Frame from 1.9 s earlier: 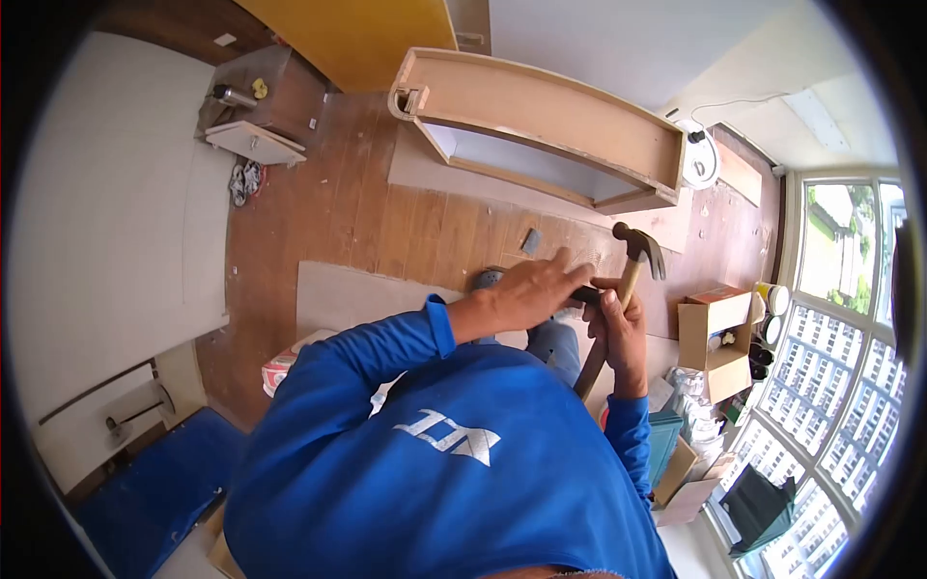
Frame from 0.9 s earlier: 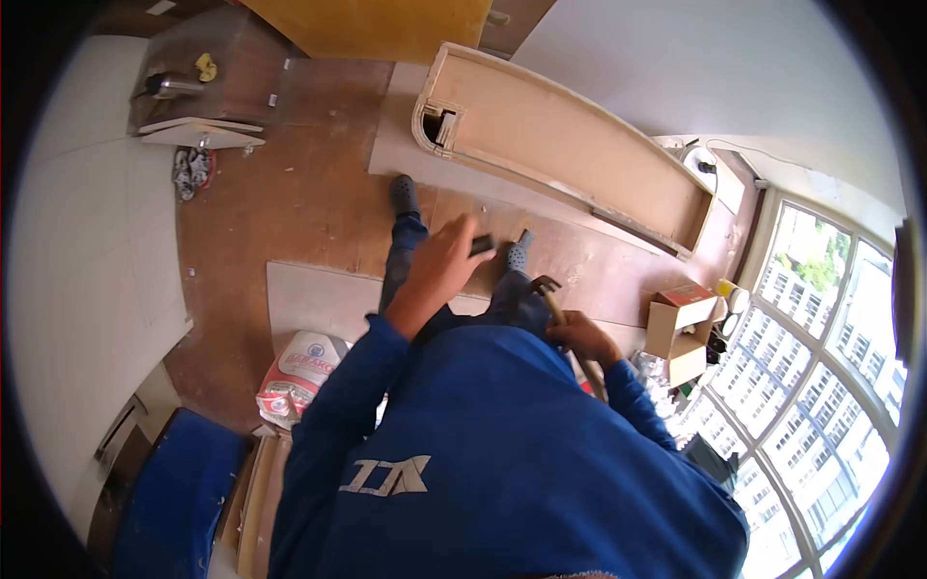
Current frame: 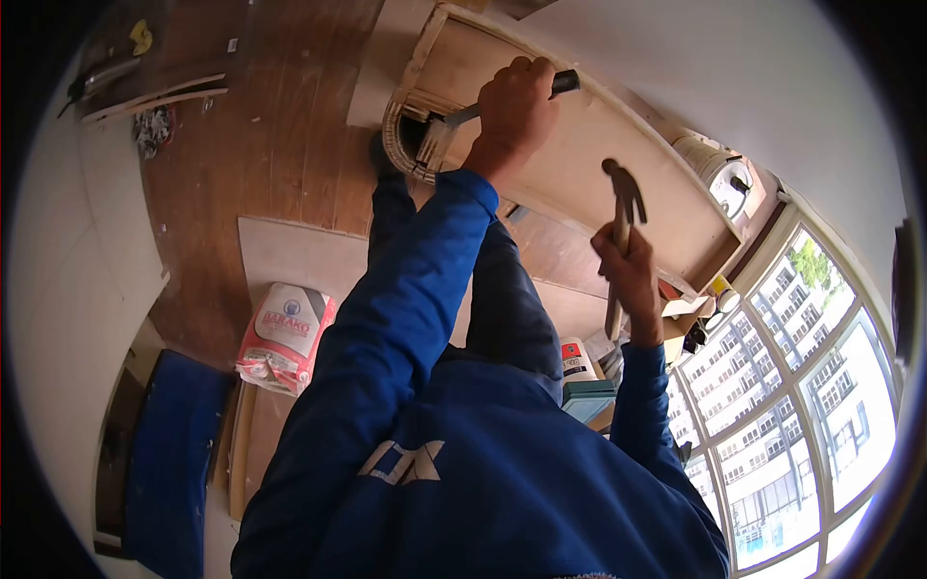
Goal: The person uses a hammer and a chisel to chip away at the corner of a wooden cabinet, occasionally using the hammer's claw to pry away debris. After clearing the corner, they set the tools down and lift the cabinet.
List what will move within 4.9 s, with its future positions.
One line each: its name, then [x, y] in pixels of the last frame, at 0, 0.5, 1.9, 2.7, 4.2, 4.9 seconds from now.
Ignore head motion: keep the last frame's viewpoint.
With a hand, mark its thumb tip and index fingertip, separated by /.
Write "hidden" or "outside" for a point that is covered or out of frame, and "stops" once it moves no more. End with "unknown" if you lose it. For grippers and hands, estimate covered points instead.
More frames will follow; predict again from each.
chisel with black handle: [510, 100] [504, 91] [489, 74] [469, 75] [477, 66] [474, 66]
claw hammer with wooden handle: [620, 243] [630, 108] [621, 117] [582, 40] [618, 40] [580, 28]
left hand: [551, 82]/[541, 78] [541, 66]/[531, 65] [524, 44]/[510, 41] [499, 41]/[483, 45] [500, 26]/[485, 27] [494, 30]/[483, 26]
right hand: [596, 235]/[600, 238] [600, 90]/[611, 89] [591, 96]/[598, 102] [553, 39]/[561, 28] [576, 16]/[587, 19] [554, 31]/[563, 25]

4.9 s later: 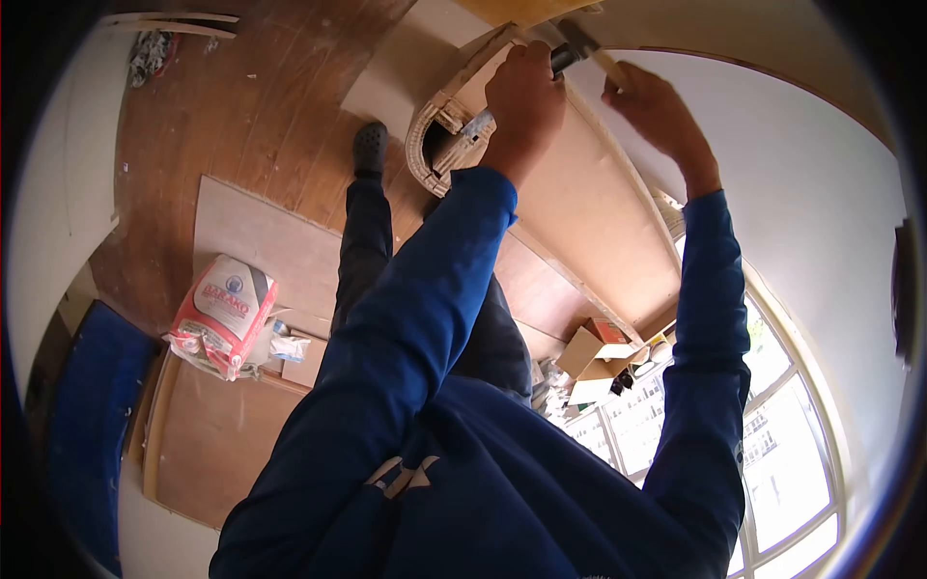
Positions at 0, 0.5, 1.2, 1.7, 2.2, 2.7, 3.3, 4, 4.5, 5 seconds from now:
chisel with black handle: [519, 94] [518, 95] [517, 96] [516, 93] [519, 110] [546, 129] [534, 116] [530, 116] [526, 116] [523, 119]
claw hammer with wooden handle: [632, 96] [656, 86] [653, 103] [640, 108] [666, 128] [660, 212] [680, 177] [664, 151] [615, 162] [655, 145]
left hand: [551, 68]/[543, 60] [553, 70]/[542, 59] [551, 70]/[540, 59] [550, 69]/[537, 59] [560, 89]/[546, 83] [590, 116]/[580, 108] [573, 98]/[563, 90] [569, 94]/[556, 93] stops
right hand: [609, 91]/[616, 87] [621, 60]/[629, 64] [616, 82]/[623, 79] [609, 79]/[618, 78] [629, 113]/[639, 105] [644, 188]/[646, 189] [660, 141]/[659, 145] [639, 117]/[645, 119] [613, 136]/[624, 131] [629, 128]/[640, 123]

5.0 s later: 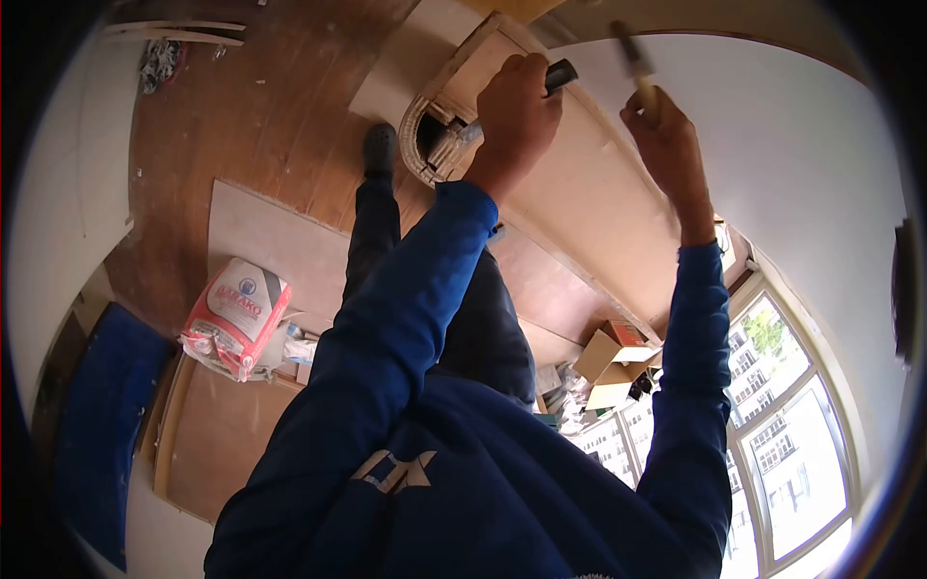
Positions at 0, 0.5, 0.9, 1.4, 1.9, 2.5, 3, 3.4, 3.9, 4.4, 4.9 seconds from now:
chisel with black handle: [517, 103] [508, 108] [537, 140] [513, 86] [502, 87] [500, 87] [494, 91] [487, 101] [525, 106] stops
claw hammer with wooden handle: [656, 122] [606, 150] [653, 179] [650, 179] [613, 86] [658, 60] [606, 97] [615, 86] [668, 167] [666, 180] [622, 146]
left hand: [559, 80]/[545, 76] [550, 78]/[538, 77] [591, 127]/[575, 120] [550, 55]/[535, 53] [540, 55]/[528, 49] [533, 55]/[521, 52] [528, 59]/[517, 53] [520, 75]/[509, 70] [565, 86]/[556, 78] [566, 82]/[552, 81] [560, 84]/[546, 84]
right hand: [627, 105]/[639, 100] [583, 128]/[594, 121] [632, 148]/[638, 153] [625, 150]/[631, 155] [588, 68]/[597, 59] [615, 37]/[624, 38] [579, 87]/[587, 79] [585, 82]/[596, 72] [644, 132]/[649, 135] [648, 144]/[652, 146] [598, 130]/[609, 120]

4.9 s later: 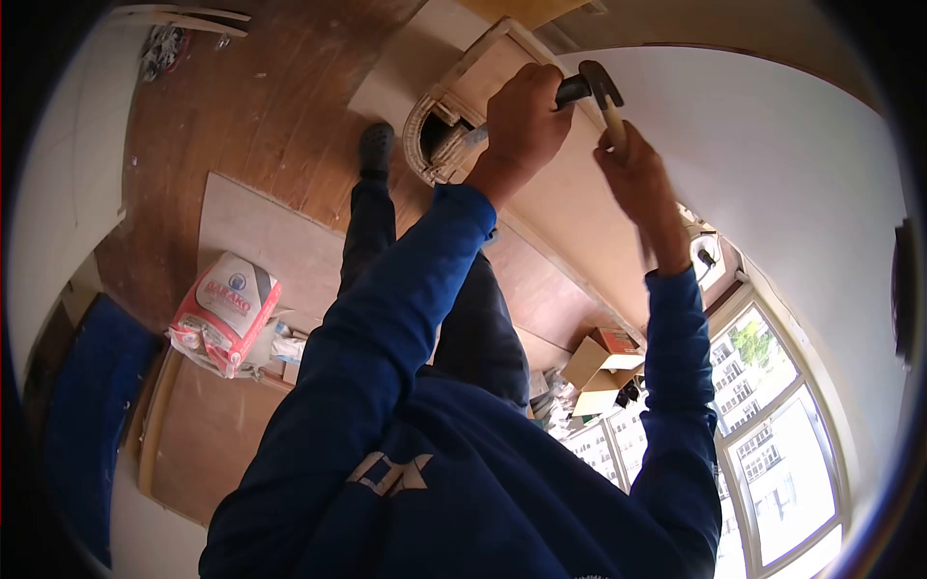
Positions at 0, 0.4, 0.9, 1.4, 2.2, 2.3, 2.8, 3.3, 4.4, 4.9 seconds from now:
chisel with black handle: [526, 111] [523, 110] [524, 115] [520, 111] [517, 113] [517, 113] [513, 118] [508, 121] [509, 101] [509, 104]
claw hammer with wooden handle: [624, 155] [622, 151] [649, 145] [665, 138] [664, 143] [637, 150] [631, 157] [617, 159] [682, 145] [670, 101]
left hand: [567, 91]/[554, 90] [563, 90]/[550, 87] [562, 93]/[551, 91] [557, 89]/[544, 88] [553, 92]/[543, 87] [552, 91]/[543, 85] [549, 97]/[538, 93] [545, 94]/[530, 93] [550, 71]/[536, 72] [545, 77]/[532, 77]
right hand: [602, 138]/[613, 129] [604, 131]/[615, 119] [628, 133]/[639, 123] [640, 110]/[647, 108] [624, 118]/[632, 116] [635, 116]/[644, 114] [604, 144]/[613, 134] [588, 136]/[598, 132] [656, 106]/[660, 107] [625, 77]/[633, 77]

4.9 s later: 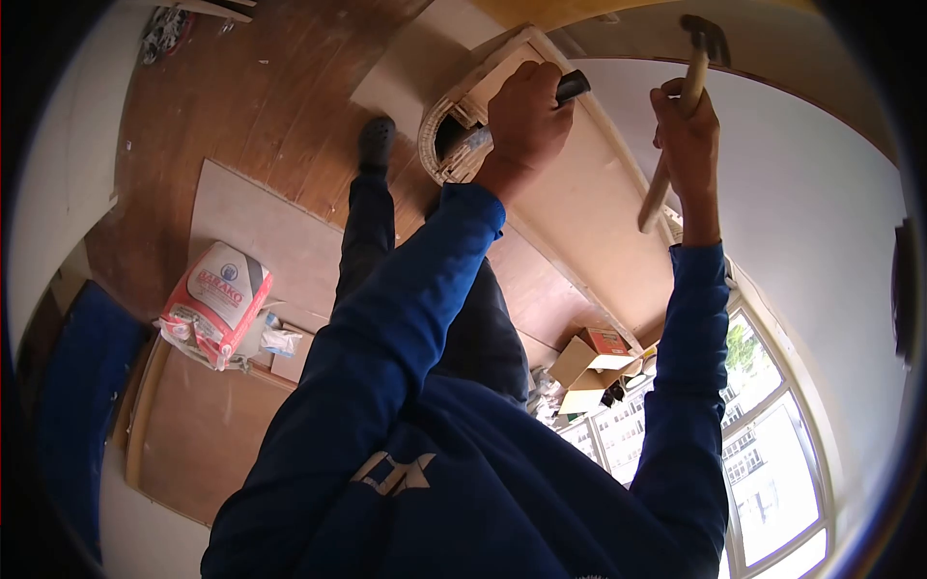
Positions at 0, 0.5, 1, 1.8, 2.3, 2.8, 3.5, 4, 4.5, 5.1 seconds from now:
chisel with black handle: [529, 111] [524, 110] [519, 118] [538, 131] [535, 136] [532, 132] [528, 132] [522, 138] [557, 121] [552, 115]
claw hammer with wooden handle: [682, 122] [620, 139] [648, 125] [670, 194] [688, 183] [669, 169] [655, 171] [622, 181] [664, 217] [682, 193]
left hand: [565, 88]/[553, 87] [561, 87]/[548, 85] [558, 91]/[543, 88] [584, 114]/[572, 110] [578, 120]/[568, 115] [571, 118]/[560, 112] [565, 114]/[554, 111] [558, 126]/[547, 119] [606, 110]/[594, 106] [592, 100]/[583, 96]
right hand: [642, 94]/[649, 95] [600, 123]/[608, 111] [623, 112]/[630, 101] [649, 168]/[655, 167] [666, 153]/[672, 153] [648, 140]/[656, 137] [623, 146]/[630, 146] [603, 166]/[610, 159] [647, 191]/[651, 189] [665, 162]/[669, 162]

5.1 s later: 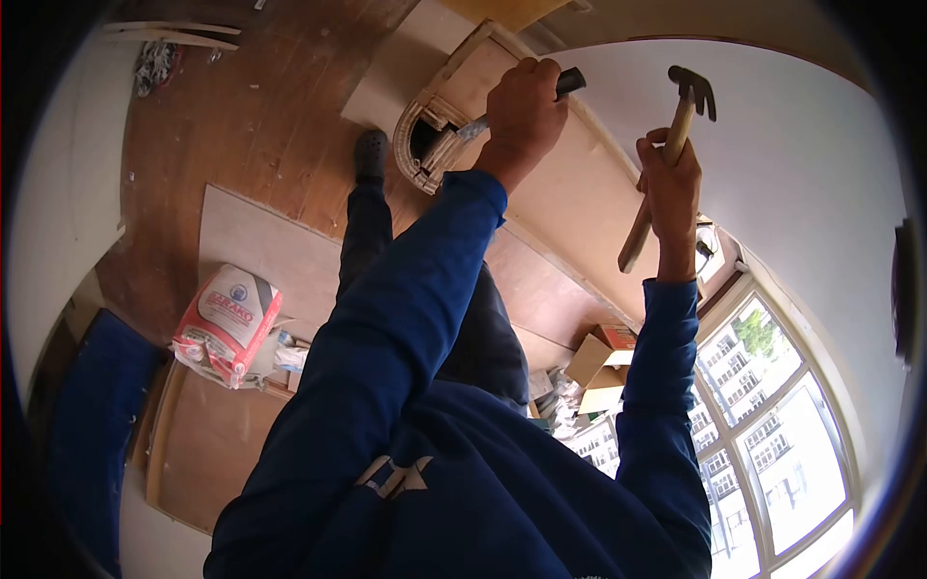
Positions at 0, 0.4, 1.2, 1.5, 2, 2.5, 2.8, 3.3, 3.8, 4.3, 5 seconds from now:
chisel with black handle: [521, 106] [513, 111] [512, 103] [510, 96] [509, 99] [501, 98] [497, 104] [484, 109] [483, 114] [495, 219] [374, 108]
claw hammer with wooden handle: [665, 168] [623, 145] [658, 140] [663, 126] [637, 113] [651, 91] [633, 93] [616, 98] [604, 111] [665, 185] [605, 326]
left hand: [560, 85]/[549, 82] [553, 90]/[542, 87] [554, 77]/[542, 76] [549, 75]/[536, 75] [548, 70]/[535, 72] [538, 69]/[525, 68] [534, 73]/[523, 74] [517, 80]/[505, 81] [516, 90]/[503, 89] [538, 207]/[534, 197] [397, 113]/[381, 107]
right hand: [642, 137]/[648, 137] [600, 130]/[610, 124] [630, 113]/[635, 116] [632, 98]/[638, 98] [608, 101]/[614, 89] [621, 69]/[631, 68] [597, 91]/[603, 78] [583, 83]/[593, 72] [576, 105]/[582, 94] [638, 161]/[644, 155] [596, 307]/[599, 301]

